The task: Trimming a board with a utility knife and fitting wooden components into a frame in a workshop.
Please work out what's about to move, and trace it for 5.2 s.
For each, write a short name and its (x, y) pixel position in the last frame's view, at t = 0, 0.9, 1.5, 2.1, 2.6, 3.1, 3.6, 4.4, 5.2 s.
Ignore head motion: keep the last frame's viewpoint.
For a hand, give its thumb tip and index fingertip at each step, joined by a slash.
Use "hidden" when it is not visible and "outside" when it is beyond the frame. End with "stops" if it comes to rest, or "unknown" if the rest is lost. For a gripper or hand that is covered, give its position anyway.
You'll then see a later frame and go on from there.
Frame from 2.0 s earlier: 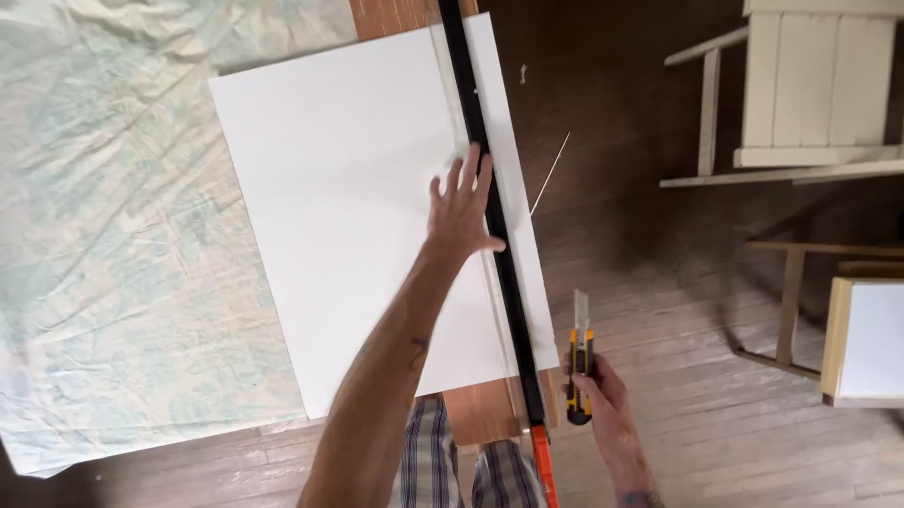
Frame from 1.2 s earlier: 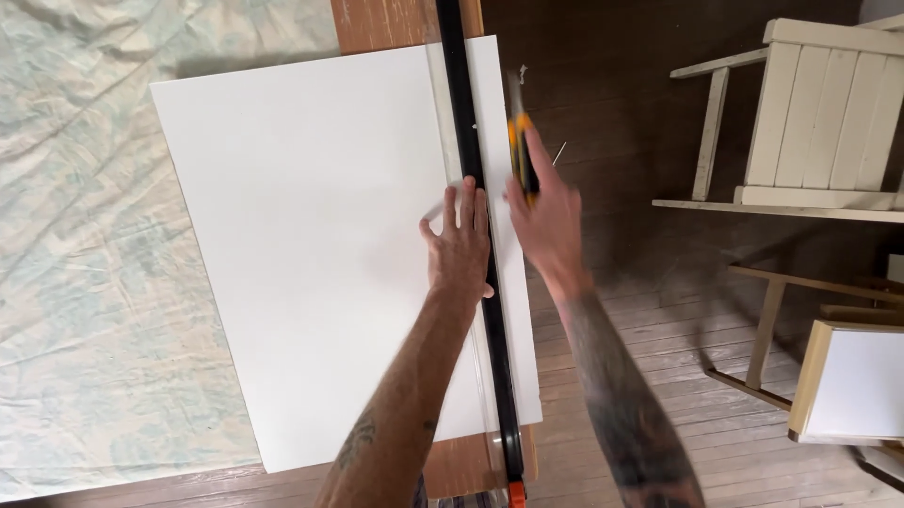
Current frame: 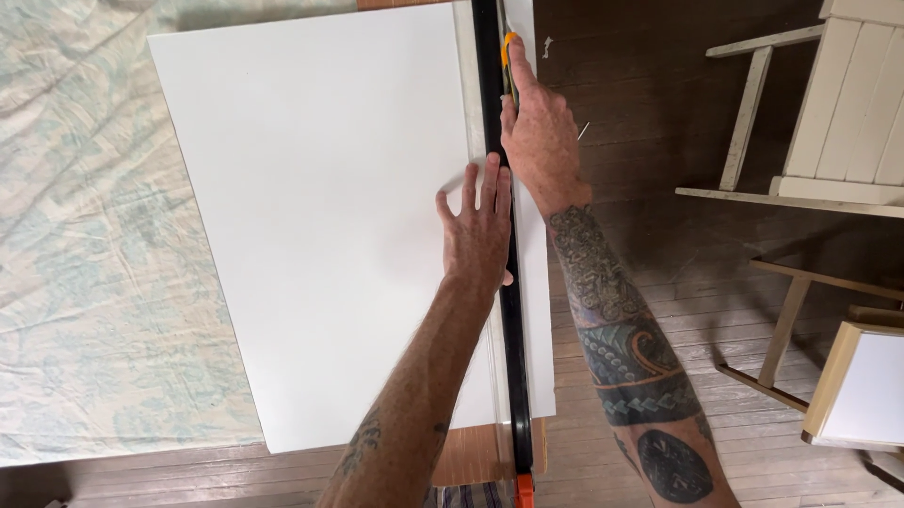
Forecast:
yellow and black utility knife: (508, 59) (517, 150) (524, 255) (537, 372) (540, 443) (541, 479) (575, 494) (513, 57) (513, 101)
left hand: (506, 285)/(504, 171) (504, 283)/(502, 172) (505, 286)/(501, 172) (507, 285)/(481, 203) (504, 281)/(473, 234) (499, 284)/(461, 235) unknown
right hand: (509, 101)/(516, 37) (520, 191)/(520, 132) (524, 290)/(529, 243) (534, 403)/(546, 364) (539, 476)/(545, 437) outside/(549, 478) outside/(577, 473) (512, 94)/(520, 33) (516, 141)/(521, 85)

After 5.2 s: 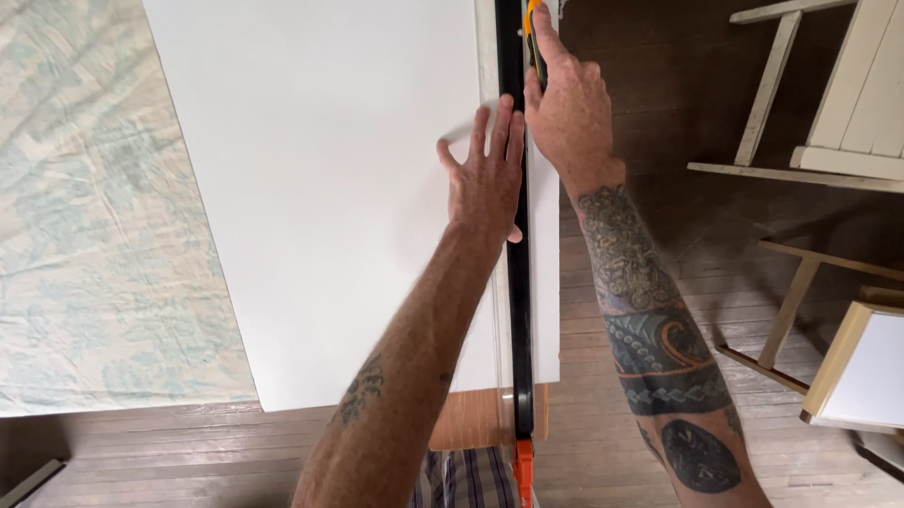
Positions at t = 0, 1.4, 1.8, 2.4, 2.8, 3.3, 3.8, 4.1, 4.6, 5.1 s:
yellow and black utility knife: (531, 27) (545, 413) (569, 464) outside outside (531, 43) (542, 181) (544, 251) (546, 366) (550, 451)
right hand: (532, 76)/(541, 7) (545, 448)/(555, 408) (563, 491)/(577, 443) (532, 25)/outside (524, 30)/outside (533, 79)/(542, 9) (539, 222)/(549, 164) (540, 286)/(554, 236) (545, 400)/(556, 357) (552, 490)/(557, 440)

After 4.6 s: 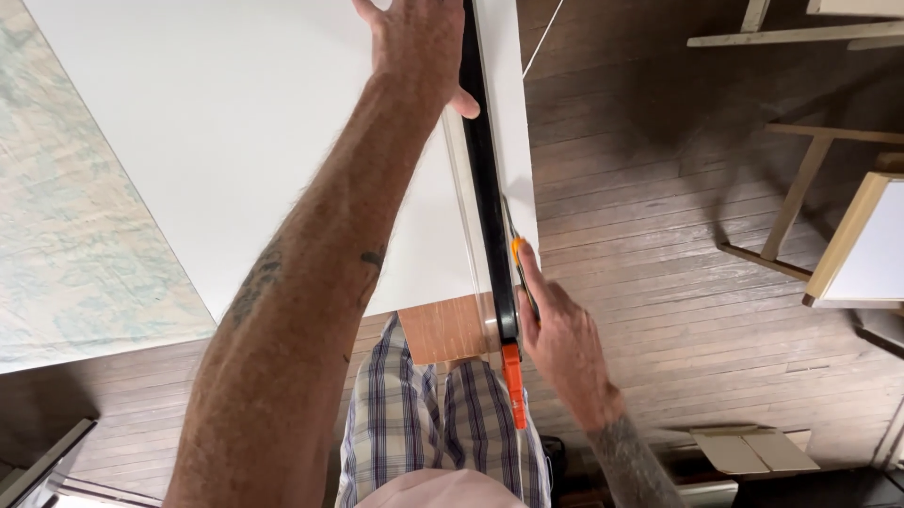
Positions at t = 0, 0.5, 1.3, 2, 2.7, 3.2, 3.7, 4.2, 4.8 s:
yellow and black utility knife: (518, 258) (531, 348) outside outside (509, 162) (527, 323) (560, 187) outside outside
right hand: (520, 296)/(528, 246) (535, 386)/(538, 336) outside outside (510, 203)/(515, 142) (532, 360)/(536, 315) (551, 233)/(569, 168) outside outside

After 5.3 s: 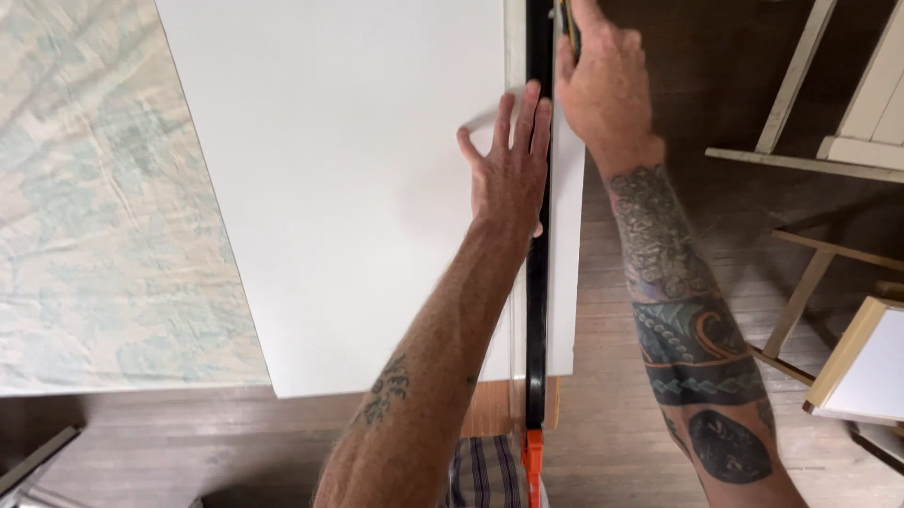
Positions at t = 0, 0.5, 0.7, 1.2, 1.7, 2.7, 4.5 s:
yellow and black utility knife: (566, 17) (568, 159) (565, 222) (557, 383) (579, 454) outside (558, 433)
left hand: (533, 238)/(543, 103) (537, 234)/(545, 98) (537, 232)/(544, 96) (532, 231)/(525, 121) (526, 227)/(520, 127) (532, 237)/(542, 103) (527, 230)/(523, 128)
right hand: (564, 42)/outside (566, 199)/(577, 136) (561, 259)/(575, 207) (555, 419)/(567, 378) (579, 476)/(590, 424) (558, 5)/outside (558, 468)/(569, 424)

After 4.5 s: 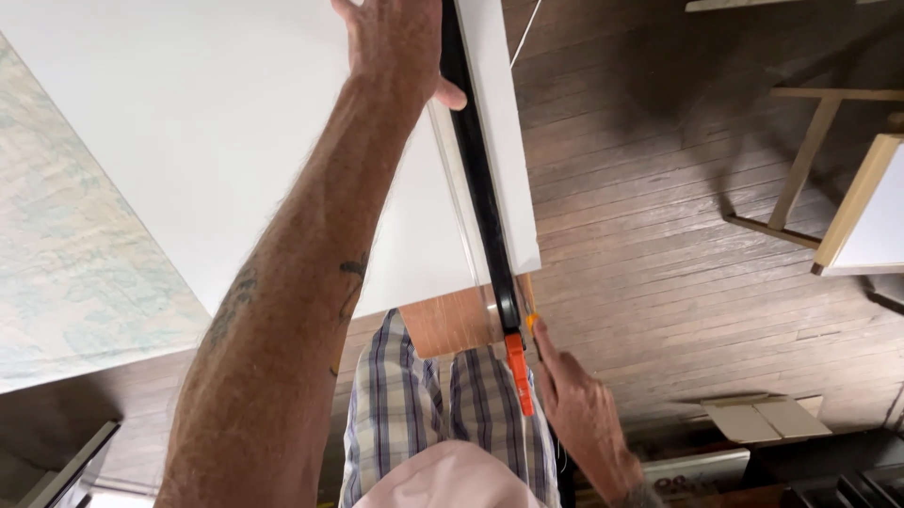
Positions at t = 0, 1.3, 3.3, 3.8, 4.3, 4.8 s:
yellow and black utility knife: (534, 332) outside (539, 344) outside outside outside
right hand: (539, 367)/(543, 321) outside (547, 378)/(548, 330) outside outside outside

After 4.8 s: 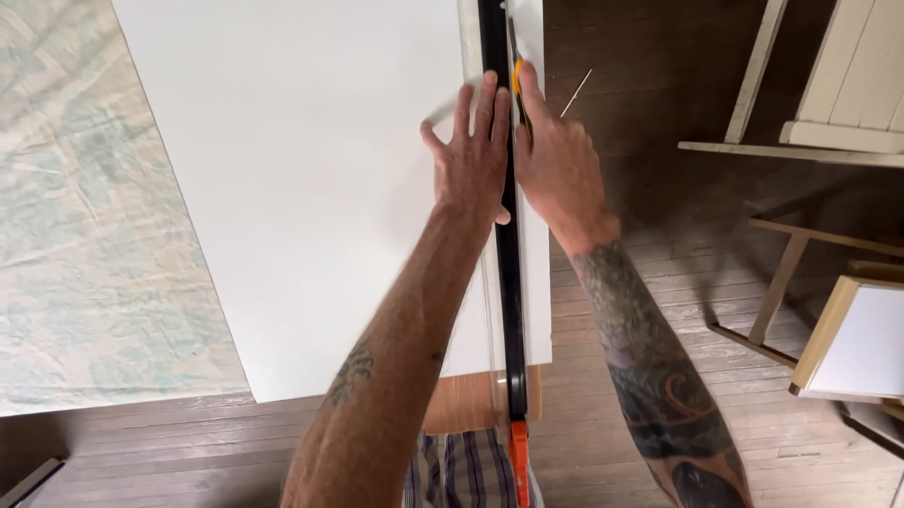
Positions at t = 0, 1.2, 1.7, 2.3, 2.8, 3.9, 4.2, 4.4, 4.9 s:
yellow and black utility knife: (518, 82) (543, 426) (552, 42) outside (514, 31) (537, 401) (542, 422) (574, 431) outside
left hand: (506, 222)/(501, 91) (501, 221)/(487, 120) (507, 222)/(504, 91) stops
right hand: (529, 128)/(524, 61) (546, 464)/(553, 416) (553, 88)/(561, 11) outside (518, 64)/outside (538, 435)/(546, 391) (543, 464)/(549, 416) (568, 453)/(576, 396) (527, 2)/outside

